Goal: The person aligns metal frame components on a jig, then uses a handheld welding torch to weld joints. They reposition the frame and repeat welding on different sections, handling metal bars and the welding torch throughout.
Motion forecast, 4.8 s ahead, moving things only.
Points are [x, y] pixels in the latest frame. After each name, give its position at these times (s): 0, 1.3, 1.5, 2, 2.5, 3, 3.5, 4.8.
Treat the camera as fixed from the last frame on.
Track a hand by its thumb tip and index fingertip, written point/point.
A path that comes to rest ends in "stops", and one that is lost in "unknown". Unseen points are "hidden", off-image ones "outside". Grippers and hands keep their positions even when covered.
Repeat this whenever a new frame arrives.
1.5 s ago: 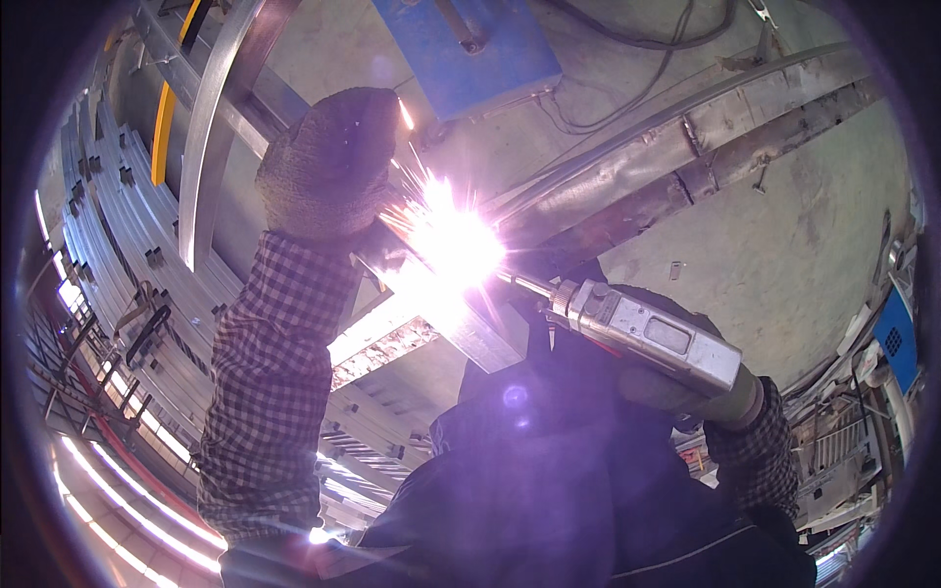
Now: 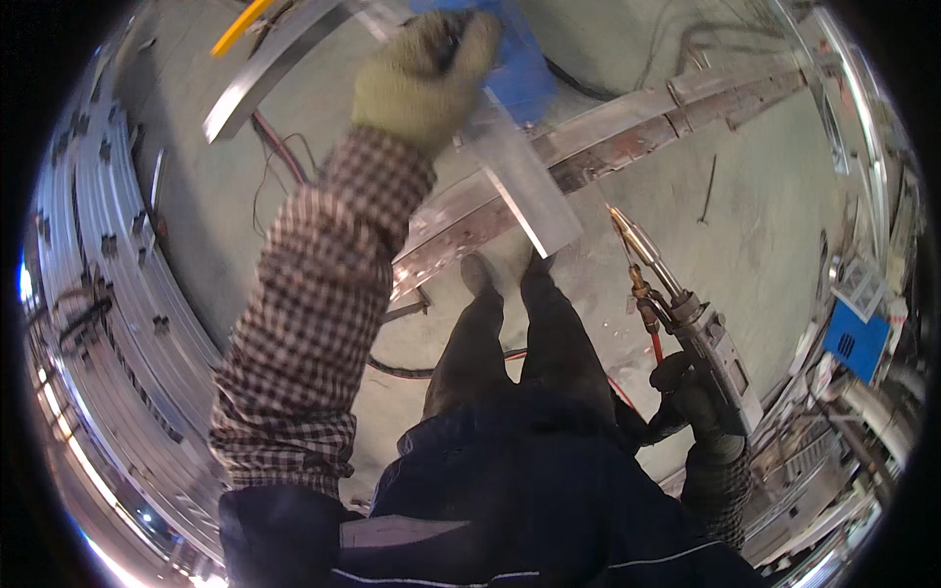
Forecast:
handheld welding torch: [709, 345] [664, 350] [647, 362] [656, 360] [649, 415] [654, 331] [627, 84] hidden
left hand: [485, 41]/[468, 43] [451, 476]/[468, 471] [451, 481]/[469, 474] [391, 502]/[409, 493] [290, 449]/[311, 450] [248, 378]/[269, 385] [216, 239]/[237, 255] unknown
right hand: [664, 393]/[665, 369] [657, 408]/[629, 352] [650, 417]/[612, 362] [641, 428]/[614, 377] [599, 498]/[600, 448] [599, 424]/[605, 380] [584, 122]/[581, 87] unknown

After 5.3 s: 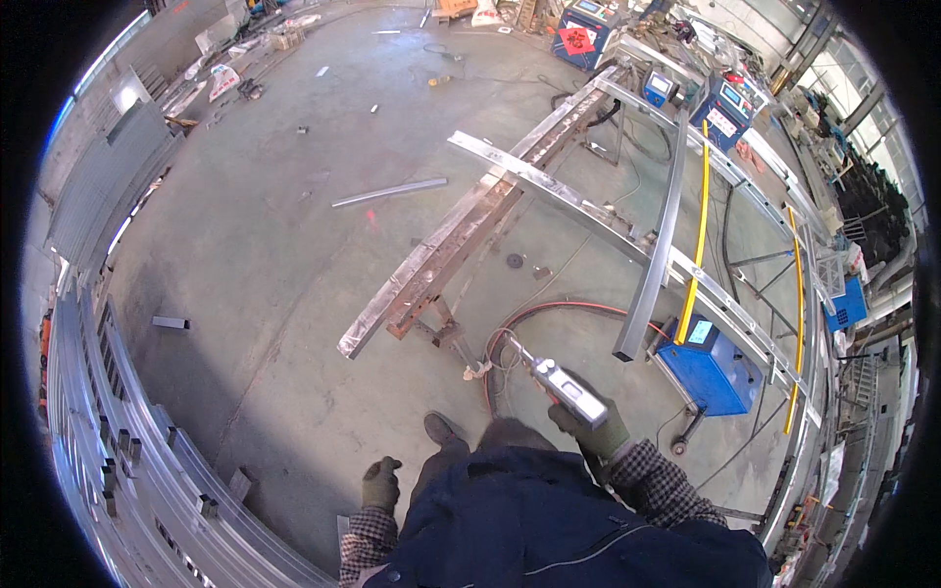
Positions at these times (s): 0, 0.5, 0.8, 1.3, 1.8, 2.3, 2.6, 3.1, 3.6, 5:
handheld welding torch: [566, 390] [537, 251] [532, 217] [533, 220] [533, 221] [536, 223] [540, 225] [537, 219] stops
left hand: [389, 458]/[399, 466] [343, 394]/[353, 405] [333, 365]/[341, 376] [352, 359]/[353, 374] [360, 357]/[356, 376] [360, 355]/[355, 372] [359, 350]/[358, 366] [358, 359]/[359, 371] [358, 353]/[360, 365] [355, 350]/[356, 362]
right hand: [553, 413]/[562, 374] [520, 268]/[534, 243] [519, 228]/[534, 207] [521, 233]/[535, 207] [521, 234]/[535, 206] [524, 237]/[538, 209] [525, 240]/[540, 213] [524, 236]/[535, 203] stops

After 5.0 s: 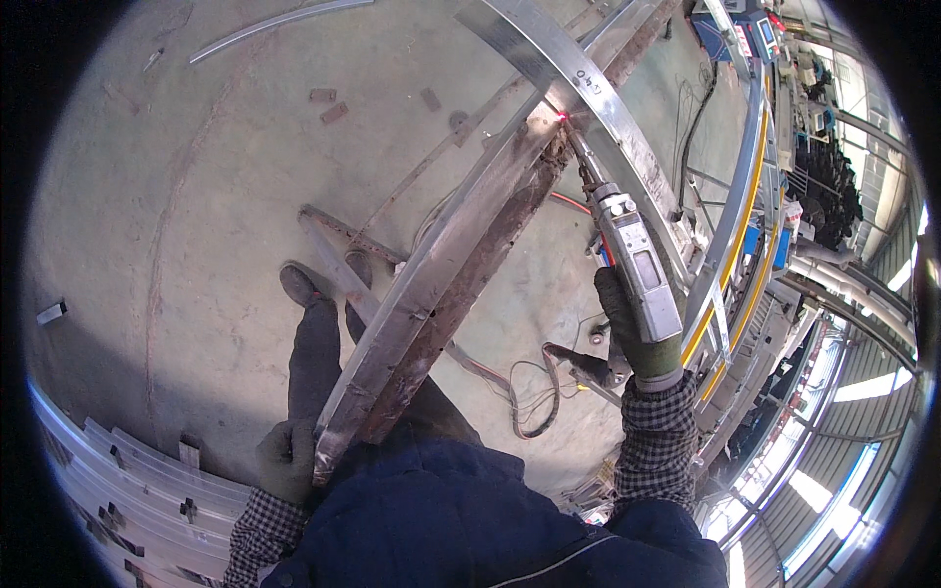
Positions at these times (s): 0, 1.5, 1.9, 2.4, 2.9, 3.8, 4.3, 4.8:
handheld welding torch: [634, 260] [635, 261] [633, 260] [635, 261] [629, 293] [528, 398] [518, 391] [514, 401]
left hand: [301, 425]/[307, 430] [300, 427]/[305, 429] [299, 426]/[304, 428] [298, 426]/[302, 427] [295, 422]/[299, 424] [500, 58]/[496, 10] [511, 56]/[512, 7] [436, 85]/[425, 87]
right hand: [601, 278]/[630, 227] [603, 280]/[630, 231] [603, 278]/[621, 245] [603, 288]/[610, 260] [594, 311]/[623, 263] [505, 404]/[537, 365] [500, 403]/[530, 358] [505, 417]/[528, 370]

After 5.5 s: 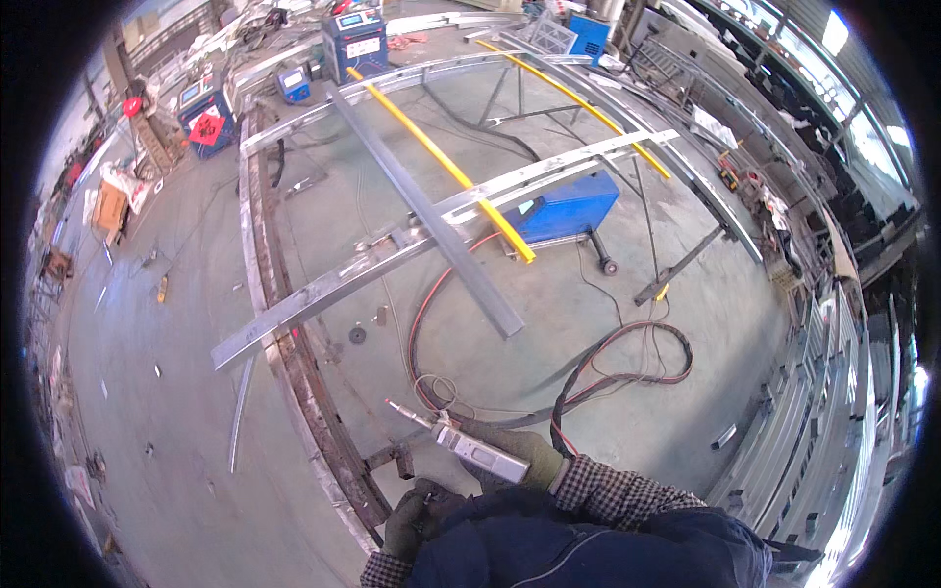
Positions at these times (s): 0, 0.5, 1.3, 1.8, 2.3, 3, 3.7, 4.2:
handheld welding torch: [479, 451] [531, 459] [465, 436] [541, 272] [591, 234] [543, 209] [479, 323] [392, 529]
left hand: [421, 501]/[433, 489] [460, 497]/[470, 500] [482, 448]/[491, 447] [530, 377]/[534, 375] [525, 391]/[510, 357] [513, 375]/[494, 358] [510, 451]/[489, 430] outside/[474, 571]
right hand: [479, 471]/[462, 426] [509, 476]/[499, 430] [464, 474]/[422, 432] [539, 335]/[503, 300] [576, 268]/[570, 261] [539, 250]/[523, 228] [492, 363]/[453, 341] [420, 511]/[377, 492]

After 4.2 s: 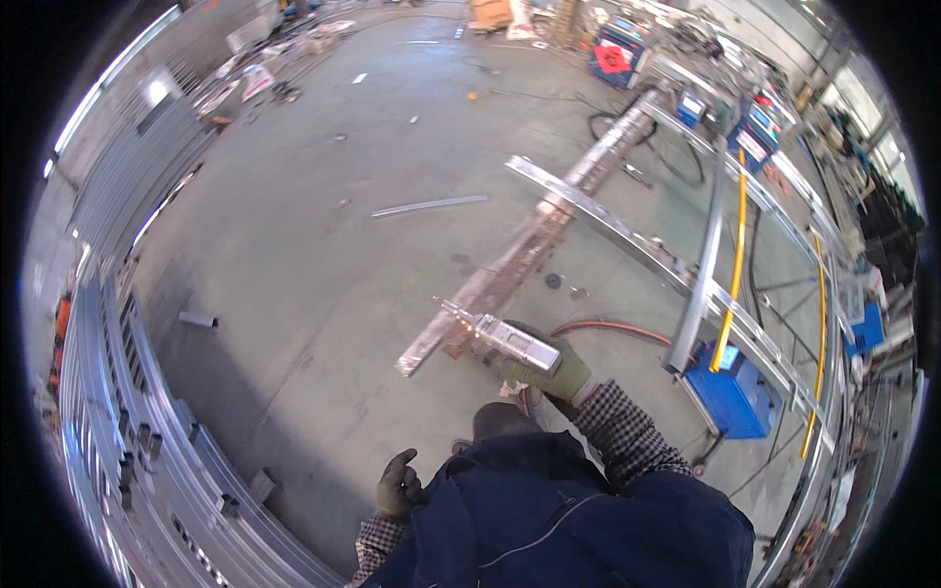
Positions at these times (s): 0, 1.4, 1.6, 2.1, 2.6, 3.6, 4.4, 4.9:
handheld welding torch: [512, 341] [426, 275] [423, 285] [444, 104] hidden hidden hidden hidden
handful of bolts: hidden [312, 250] [333, 201] [391, 112] [475, 67] [575, 33] [651, 64] hidden
small silver bolt: hidden hidden hidden hidden [473, 68] [600, 48] hidden hidden
left hand: [399, 456]/[414, 452] [320, 244]/[333, 242] [340, 197]/[354, 199] [407, 98]/[415, 112] [464, 68]/[460, 76] [584, 35]/[585, 40] [660, 68]/[657, 70] [707, 100]/[702, 103]
right hand: [509, 369]/[506, 328] [444, 314]/[467, 281] [469, 306]/[497, 281] [405, 97]/[410, 95] [467, 61]/[469, 66] [597, 45]/[596, 49] [676, 95]/[680, 103] [672, 103]/[673, 108]

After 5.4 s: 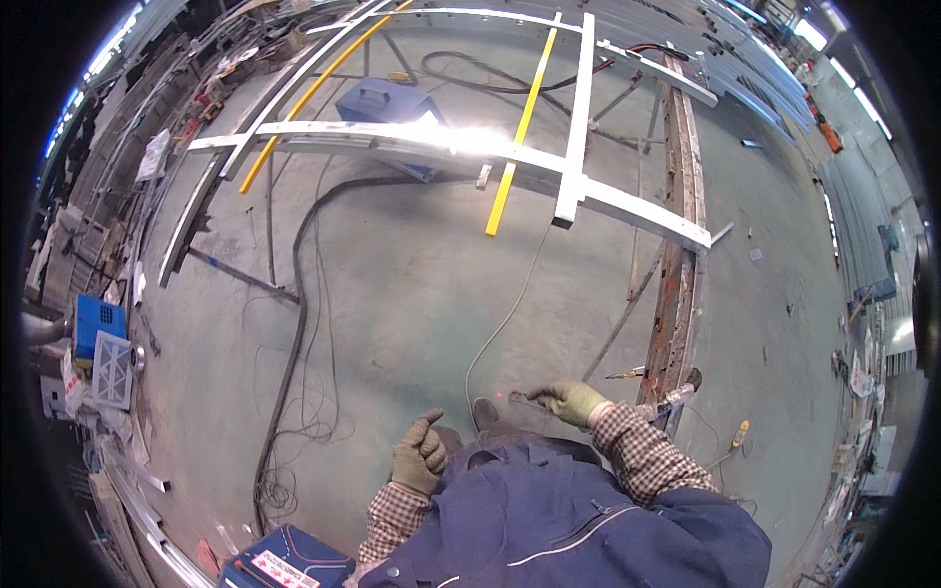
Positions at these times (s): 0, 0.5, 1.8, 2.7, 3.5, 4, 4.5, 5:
yellow metal bar: [528, 115] [528, 115] [521, 124] stops
small silver bolt: hidden hidden hidden hidden [560, 198] [541, 189] [522, 180] [520, 181]
left hand: [421, 419]/[438, 413] [440, 282]/[457, 285] [504, 232]/[496, 255] [503, 229]/[498, 251] [498, 228]/[492, 248] [502, 226]/[496, 251] [509, 223]/[502, 254] [513, 218]/[511, 247]
right hand: [543, 402]/[535, 397] [534, 292]/[531, 287] [549, 176]/[544, 158] [527, 165]/[528, 152] [558, 193]/[556, 182] [519, 170]/[520, 157] stops

